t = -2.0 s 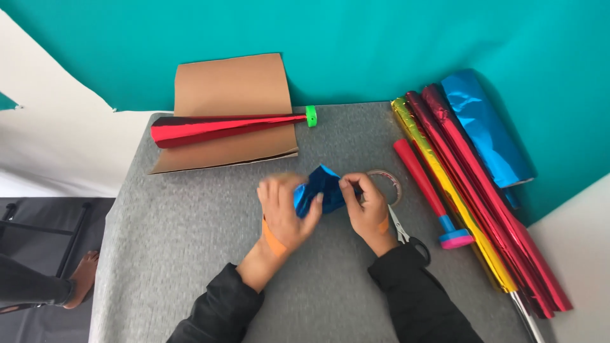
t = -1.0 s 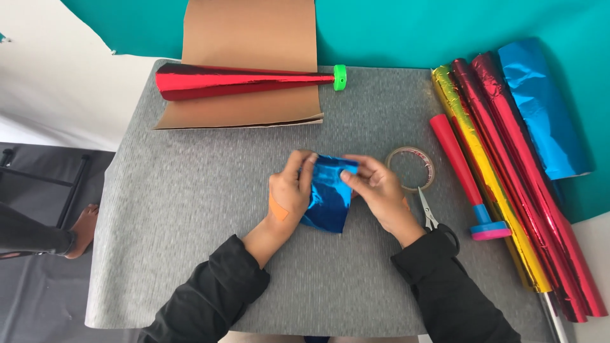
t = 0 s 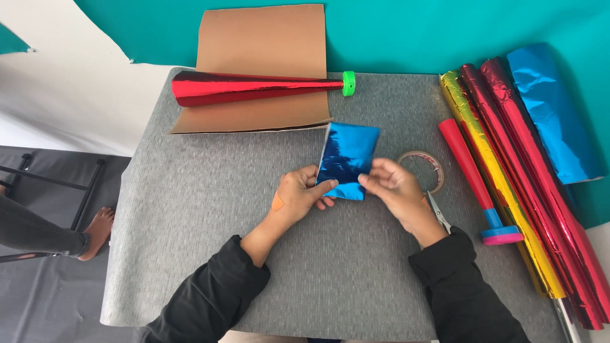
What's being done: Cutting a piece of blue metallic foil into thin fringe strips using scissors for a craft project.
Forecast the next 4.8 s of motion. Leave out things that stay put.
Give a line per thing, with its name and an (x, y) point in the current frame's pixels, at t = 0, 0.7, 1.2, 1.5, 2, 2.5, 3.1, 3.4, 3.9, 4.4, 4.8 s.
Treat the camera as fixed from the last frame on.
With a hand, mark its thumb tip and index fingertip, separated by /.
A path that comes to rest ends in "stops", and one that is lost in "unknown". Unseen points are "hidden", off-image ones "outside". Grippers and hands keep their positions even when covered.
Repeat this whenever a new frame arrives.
small folded blue foil piece: (347, 160) (366, 184) (360, 180) (363, 174) (365, 176) (366, 176) (362, 170) (357, 165) (358, 163) (371, 164) (367, 161)
black-handled scissors: (442, 220) (442, 220) (442, 220) (442, 220) (442, 220) (442, 220) (442, 220) (455, 225) (417, 164) (429, 166) (426, 164)
left hand: (334, 186)/(331, 185) (340, 194)/(337, 196) (332, 182)/(328, 182) (347, 187)/(344, 189) (339, 188)/(339, 194) (343, 187)/(341, 199) (338, 184)/(330, 198) (335, 182)/(328, 195) (334, 178)/(333, 188) (343, 194)/(341, 193) (339, 191)/(340, 194)
right hand: (358, 176)/(360, 167) (395, 151)/(391, 155) (396, 153)/(392, 157) (409, 152)/(401, 158) (412, 151)/(403, 157) (414, 150)/(406, 154) (459, 260)/(466, 232) (454, 249)/(467, 222) (385, 169)/(405, 147) (395, 172)/(418, 148) (396, 169)/(419, 145)

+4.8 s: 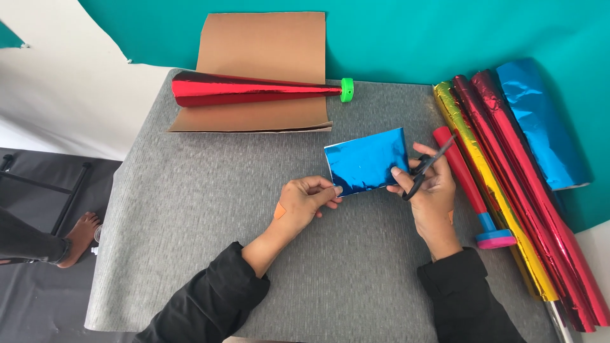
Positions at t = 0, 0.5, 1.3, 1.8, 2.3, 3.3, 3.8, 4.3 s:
small folded blue foil piece: (367, 162) (365, 164) (327, 139) (335, 143) (336, 146) (346, 202) (336, 161) (325, 163)
black-handled scissors: (425, 166) (418, 172) (343, 210) (343, 214) (343, 210) (396, 184) stops
left hand: (339, 192)/(340, 195) (335, 193)/(336, 194) (318, 164)/(317, 166) (321, 165)/(322, 168) (326, 168)/(327, 171) (341, 200)/(338, 196) (339, 180)/(337, 185) (348, 184)/(346, 184)
right hand: (395, 170)/(418, 147) (392, 173)/(417, 149) (335, 223)/(326, 219) (329, 225)/(328, 219) (330, 223)/(328, 219) (366, 195)/(376, 172) (357, 189)/(369, 172) (356, 191)/(368, 176)

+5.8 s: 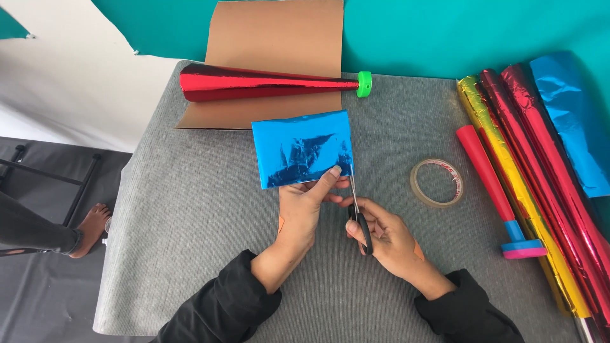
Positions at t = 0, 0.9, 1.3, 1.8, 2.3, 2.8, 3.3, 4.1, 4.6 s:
small folded blue foil piece: (303, 150) (302, 148) (302, 149) (304, 150) (312, 155) (317, 159) (322, 162) (331, 166) (335, 168)
black-handled scissors: (356, 207) (355, 207) (355, 206) (355, 204) (359, 199) (363, 197) (367, 195) (374, 191) (378, 189)
left hand: (339, 168)/(339, 168) (338, 167)/(339, 167) (337, 167)/(339, 167) (339, 170)/(341, 170) (345, 177)/(345, 176) (350, 180)/(347, 180) (353, 185)/(352, 188) (359, 191)/(357, 190) (360, 194)/(358, 192)
right hand: (348, 224)/(342, 204) (347, 225)/(342, 206) (347, 225)/(342, 207) (346, 223)/(342, 206) (346, 220)/(345, 203) (350, 216)/(349, 198) (354, 212)/(353, 200) (362, 207)/(360, 197) (367, 203)/(363, 195)

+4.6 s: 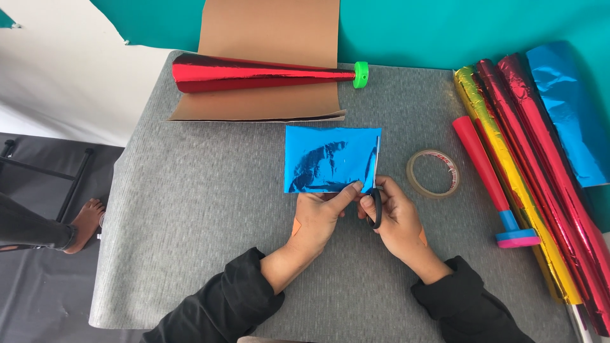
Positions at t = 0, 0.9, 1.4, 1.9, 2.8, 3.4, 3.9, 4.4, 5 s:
small folded blue foil piece: (332, 160) (326, 156) (295, 140) (304, 144) (305, 145) (303, 146) (307, 148) (316, 153) (324, 156)
black-handled scissors: (375, 181) (369, 186) (349, 207) (351, 200) (352, 201) (351, 197) (354, 195) (358, 191) (363, 187)
left hand: (357, 187)/(354, 185) (352, 181)/(351, 181) (333, 161)/(330, 160) (339, 166)/(337, 163) (339, 166)/(338, 164) (338, 166)/(337, 164) (342, 170)/(341, 169) (349, 175)/(346, 172) (354, 182)/(350, 178)
right hand: (363, 195)/(360, 187) (358, 201)/(354, 188) (338, 221)/(337, 198) (341, 214)/(339, 194) (340, 213)/(339, 195) (340, 214)/(340, 198) (342, 211)/(341, 196) (347, 207)/(348, 194) (352, 202)/(352, 192)

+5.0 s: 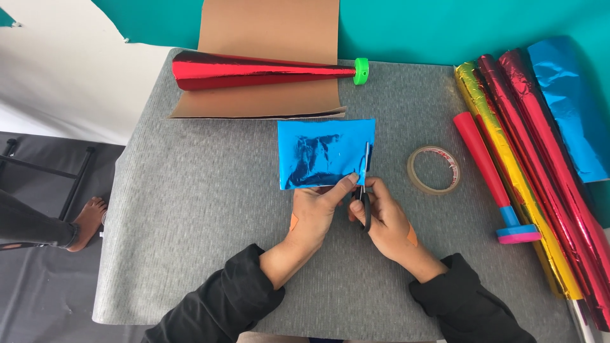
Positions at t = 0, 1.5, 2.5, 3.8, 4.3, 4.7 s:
small folded blue foil piece: (325, 153) (331, 159) (304, 143) (302, 145) (302, 145) (307, 147)
black-handled scissors: (364, 184) (369, 180) (350, 197) stops
left hand: (355, 179)/(351, 175) (360, 185)/(356, 180) (341, 163)/(335, 162) (340, 163)/(336, 162) (340, 163)/(336, 163) (343, 166)/(339, 166)
right hand: (353, 199)/(352, 189) (355, 195)/(356, 186) (338, 212)/(338, 192) stops

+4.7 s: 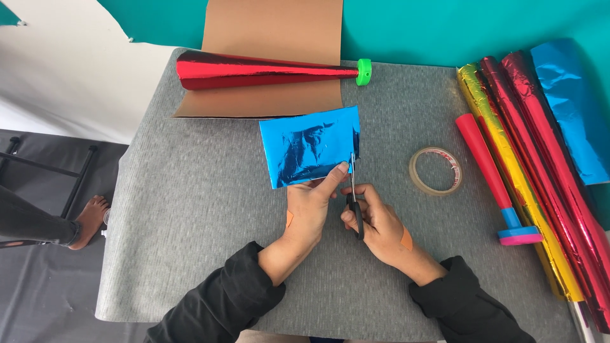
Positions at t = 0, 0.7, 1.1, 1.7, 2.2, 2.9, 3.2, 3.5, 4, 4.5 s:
small folded blue foil piece: (310, 147) (322, 151) (328, 154) (335, 158) (338, 160) (305, 139) (332, 152) (352, 161) stops
black-handled scissors: (354, 194) (360, 190) (364, 186) (369, 182) (372, 181) (410, 182) (446, 180) (427, 181) stops
left hand: (346, 167)/(342, 166) (354, 173)/(350, 172) (358, 177)/(353, 175) (364, 185)/(359, 185) (366, 186)/(362, 188) (342, 161)/(341, 162) (362, 176)/(356, 177) (374, 191)/(364, 189) (379, 188)/(364, 187) (363, 189)/(358, 188)
right hand: (342, 211)/(342, 194) (347, 206)/(349, 192) (351, 202)/(353, 191) (355, 197)/(356, 187) (357, 196)/(359, 186) (372, 186)/(387, 166) (408, 180)/(424, 167) (383, 180)/(412, 171) stops

